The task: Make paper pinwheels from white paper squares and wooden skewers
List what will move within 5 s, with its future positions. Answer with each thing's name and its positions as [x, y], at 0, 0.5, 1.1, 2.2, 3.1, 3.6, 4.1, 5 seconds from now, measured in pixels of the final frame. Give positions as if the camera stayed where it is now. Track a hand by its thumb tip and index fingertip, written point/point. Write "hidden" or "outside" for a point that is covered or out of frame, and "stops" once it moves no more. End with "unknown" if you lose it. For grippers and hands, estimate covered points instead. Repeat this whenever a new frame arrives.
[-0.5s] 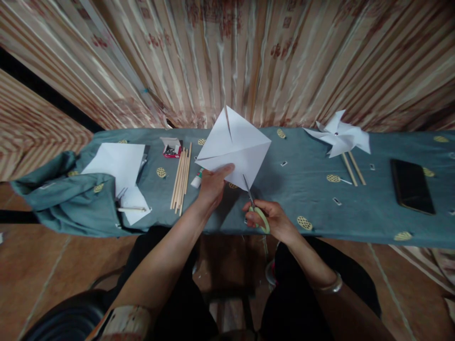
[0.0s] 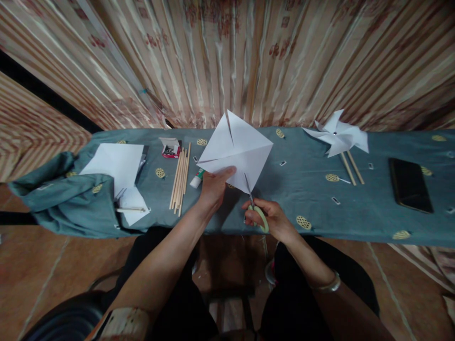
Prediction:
white paper square with diagonal slits: [235, 153] [238, 155] [240, 157] [244, 162] [245, 163] [244, 163] [242, 161] [255, 198]
green-handled scissors: [253, 204] [253, 203] [254, 203] [256, 200] [257, 201] [256, 200] [256, 202] [318, 191]
left hand: [239, 167]/[232, 163] [241, 169]/[234, 167] [242, 171]/[235, 169] [247, 176]/[239, 169] [247, 178]/[239, 172] [246, 177]/[238, 171] [244, 175]/[237, 169] [244, 208]/[244, 199]
right hand: [242, 213]/[243, 212] [242, 212]/[244, 210] [243, 210]/[245, 209] [243, 209]/[246, 207] [244, 207]/[249, 210] [242, 207]/[249, 211] [244, 209]/[246, 213] [295, 200]/[299, 191]

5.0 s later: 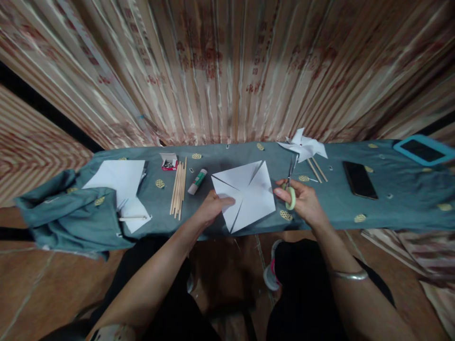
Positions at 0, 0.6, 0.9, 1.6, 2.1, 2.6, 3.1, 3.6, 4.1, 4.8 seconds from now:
white paper square with diagonal slits: [244, 194] [242, 177] [230, 180] [215, 161] [220, 163] [219, 165] [219, 165] [217, 164] [220, 168] [222, 170]
green-handled scissors: [289, 184] [274, 179] [263, 185] [240, 209] stops
left hand: [236, 202]/[236, 196] [238, 187]/[237, 183] [239, 190]/[231, 182] [221, 175]/[216, 171] [224, 177]/[218, 171] [224, 179]/[218, 169] [224, 179]/[218, 170] [222, 178]/[218, 173] [225, 181]/[220, 172] [227, 184]/[222, 178]
right hand: [273, 191]/[277, 187] [257, 184]/[263, 183] [246, 191]/[252, 190] [230, 217]/[230, 220] [231, 214]/[232, 220] [230, 214]/[231, 219] [229, 216]/[231, 220] [229, 220]/[232, 218] stops

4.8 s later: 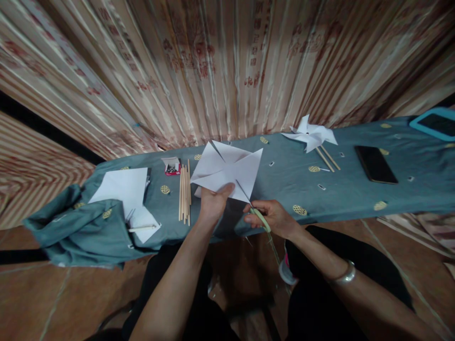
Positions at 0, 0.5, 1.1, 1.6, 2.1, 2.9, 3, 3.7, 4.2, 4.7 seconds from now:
white paper square with diagonal slits: [227, 170] [229, 172] [232, 173] [233, 175] [235, 174] [231, 174] [225, 174] [243, 182] stops
green-handled scissors: [253, 207] [253, 207] [255, 206] [255, 206] [255, 205] [254, 210] [255, 211] [283, 178] stops
green and white glue stick: [201, 189] [201, 189] [201, 189] [201, 189] [201, 189] [201, 189] [201, 189] [201, 189] [201, 189] [198, 175]
left hand: [235, 184]/[229, 178] [237, 186]/[231, 180] [240, 189]/[232, 182] [241, 190]/[232, 182] [241, 191]/[233, 182] [239, 189]/[230, 178] [235, 186]/[226, 176] [252, 191]/[245, 187] [214, 188]/[210, 180] [201, 189]/[202, 175]
right hand: [242, 221]/[245, 217] [242, 220]/[246, 216] [242, 220]/[246, 215] [243, 218]/[250, 218] [243, 218]/[252, 219] [243, 223]/[248, 220] [246, 224]/[252, 222] [285, 184]/[293, 177] stops

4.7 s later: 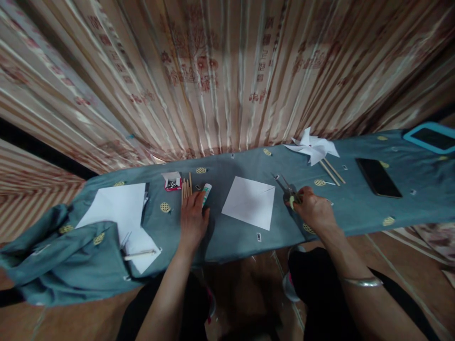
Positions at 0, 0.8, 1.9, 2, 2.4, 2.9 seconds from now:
green-handled scissors: [291, 194] [298, 203] stops
green and white glue stick: [205, 195] [225, 199] [262, 189] [265, 185] [261, 182] [253, 186]
white glue stick cap: hidden [223, 205] [234, 206] [236, 208] [228, 205] [220, 201]
left hand: [206, 207]/[207, 191] [229, 203]/[225, 193] [243, 208]/[244, 203] [244, 207]/[247, 205] [229, 202]/[235, 195] [249, 215]/[253, 206]
right hand: [291, 200]/[299, 195] [302, 206]/[306, 205] [269, 182]/[263, 188] [269, 180]/[265, 187] [260, 186]/[262, 186] [253, 192]/[255, 189]

